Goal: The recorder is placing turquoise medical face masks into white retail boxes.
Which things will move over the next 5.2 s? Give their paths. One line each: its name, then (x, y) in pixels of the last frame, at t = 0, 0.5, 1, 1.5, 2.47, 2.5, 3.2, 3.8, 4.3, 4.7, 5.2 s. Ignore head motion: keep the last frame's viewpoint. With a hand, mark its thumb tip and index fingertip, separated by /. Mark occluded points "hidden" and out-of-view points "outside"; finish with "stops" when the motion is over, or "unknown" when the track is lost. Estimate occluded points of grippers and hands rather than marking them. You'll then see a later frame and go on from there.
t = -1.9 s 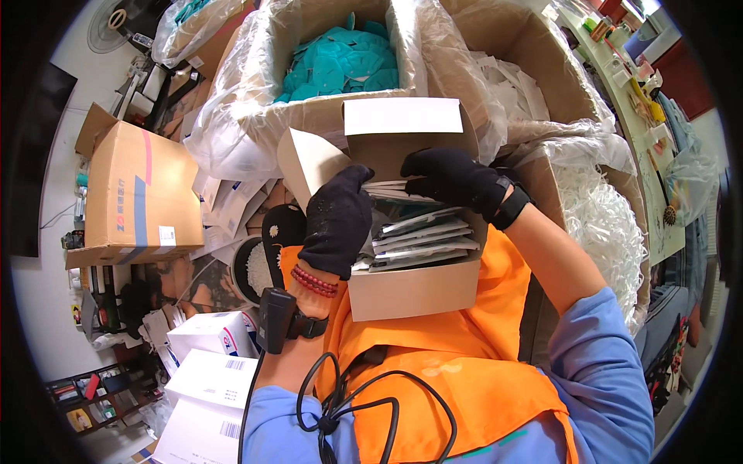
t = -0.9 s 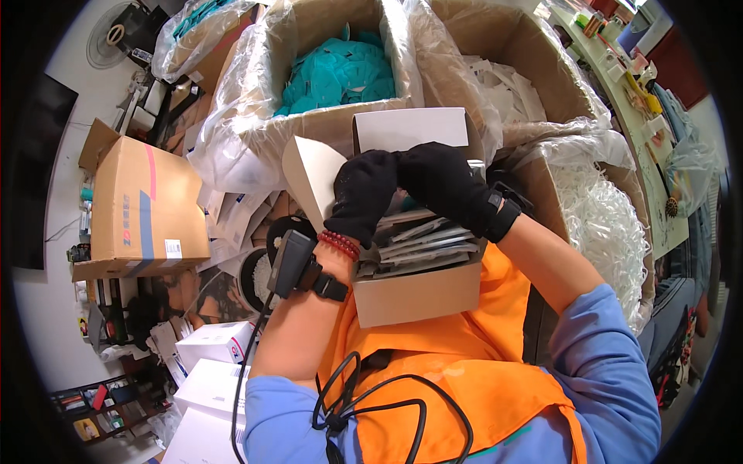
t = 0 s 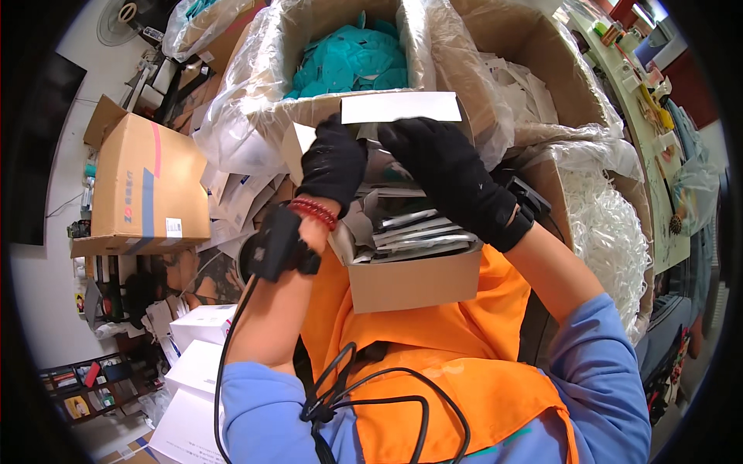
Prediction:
white cardboard retail box: (411, 211) (411, 211) (411, 211) (411, 211) (411, 211) (411, 211) (430, 209) (425, 207) (421, 201) stops
stack of plastic mask packets: (418, 220) (417, 227) (422, 215) (427, 219) (421, 226) (423, 227) (456, 222) (459, 229) (429, 188) (417, 177) (416, 183)
left hand: (357, 145)/(343, 129) (360, 166)/(357, 152) (383, 178)/(377, 169) (405, 154)/(405, 148) (406, 152)/(392, 134) (403, 155)/(397, 133) (443, 233)/(445, 194) (468, 229)/(457, 212) (417, 171)/(416, 157) (386, 160)/(392, 149) (398, 143)/(403, 134)
right hand: (411, 162)/(390, 144) (403, 198)/(402, 187) (418, 169)/(418, 163) (412, 169)/(412, 168) (415, 194)/(421, 191) (412, 187)/(419, 183) (479, 191)/(480, 191) (480, 203)/(473, 185) (485, 189)/(497, 132) (450, 193)/(460, 143) (457, 187)/(453, 173)

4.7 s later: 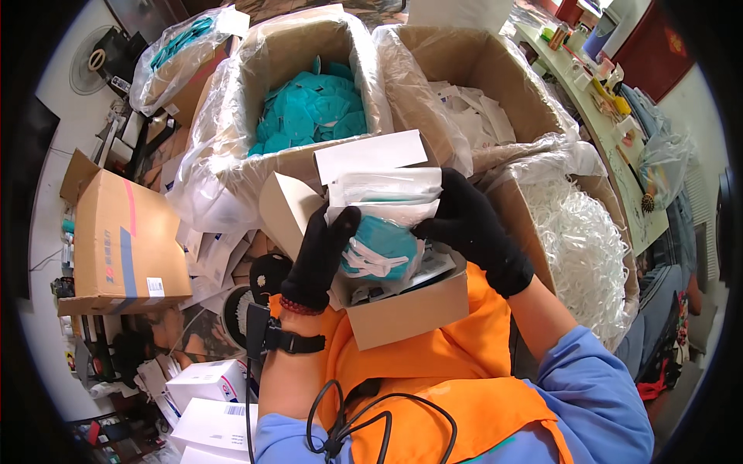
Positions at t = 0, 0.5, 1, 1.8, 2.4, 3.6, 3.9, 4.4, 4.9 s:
stack of plastic mask packets: (383, 223) (382, 228) (398, 223) (432, 216) (424, 223) (428, 213) (442, 223) (452, 211) (462, 205)
left hand: (352, 212)/(356, 199) (361, 194)/(364, 183) (340, 224)/(290, 201) (340, 237)/(320, 197) (385, 227)/(353, 164) (337, 205)/(331, 175) (358, 213)/(352, 187) (379, 224)/(374, 216) (417, 227)/(415, 219)
right hand: (415, 234)/(419, 184) (422, 225)/(417, 212) (445, 227)/(443, 225) (489, 216)/(486, 216) (472, 233)/(466, 223) (469, 215)/(469, 209) (481, 224)/(480, 216) (491, 212)/(492, 207) (496, 208)/(499, 211)

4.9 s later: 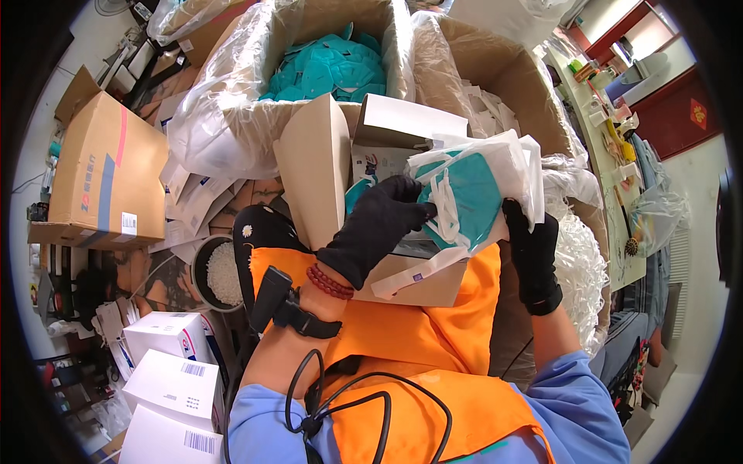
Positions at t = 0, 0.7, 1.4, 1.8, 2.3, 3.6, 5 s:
stack of plastic mask packets: (476, 195) (499, 188) (491, 195) (518, 195) (533, 186) (536, 185) (491, 105)
turquoise face mask: hidden (467, 188) (457, 197) (441, 188) (412, 189) hidden hidden
turquoise face mask: hidden hidden hidden hidden (530, 171) (409, 179) hidden
left hand: (429, 206)/(428, 198) (441, 203)/(433, 176) (442, 196)/(444, 180) (406, 190)/(402, 188) (405, 179)/(396, 156) (381, 186)/(383, 162) (393, 263)/(409, 251)
right hand: (507, 206)/(507, 210) (541, 194)/(537, 198) (524, 209)/(521, 215) (550, 209)/(546, 212) (575, 214)/(569, 192) (578, 208)/(571, 204) (500, 185)/(493, 176)

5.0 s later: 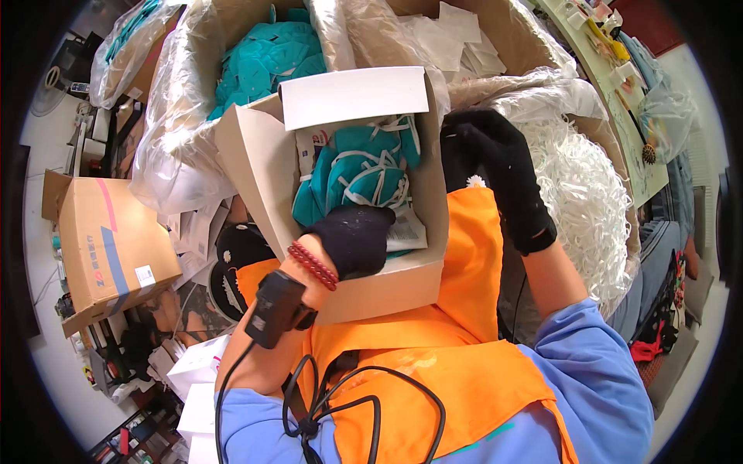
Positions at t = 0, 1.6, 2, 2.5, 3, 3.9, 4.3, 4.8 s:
single plastic mask packet: (402, 230) (410, 142) (423, 122) (409, 128) (399, 139) (395, 140) (400, 135) (389, 143)
turquoise face mask: hidden (402, 147) (420, 125) (407, 128) (397, 140) (399, 139) (402, 136) (391, 144)
left hand: (375, 246)/(391, 225) (369, 212)/(362, 200) (366, 181)/(353, 154) (347, 167)/(343, 152) (359, 170)/(351, 156) (341, 163)/(343, 148) (353, 176)/(356, 150) (345, 165)/(345, 140)
right hand: (466, 130)/(456, 120) (505, 124)/(495, 122) (497, 121)/(488, 112) (497, 111)/(483, 112) (478, 131)/(467, 126) (468, 147)/(458, 142) (465, 153)/(455, 140) (459, 153)/(451, 149)

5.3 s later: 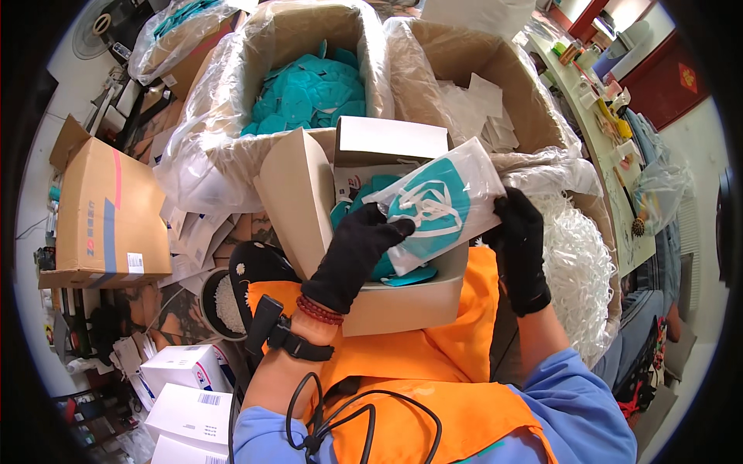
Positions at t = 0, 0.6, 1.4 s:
single plastic mask packet: (439, 204) (529, 121) hidden
turquoise face mask: (428, 209) (406, 241) (402, 234)
left hand: (409, 224)/(410, 211) (375, 245)/(377, 227) (406, 267)/(403, 266)
right hand: (498, 201)/(491, 194) (570, 131)/(563, 128) (371, 171)/(367, 155)

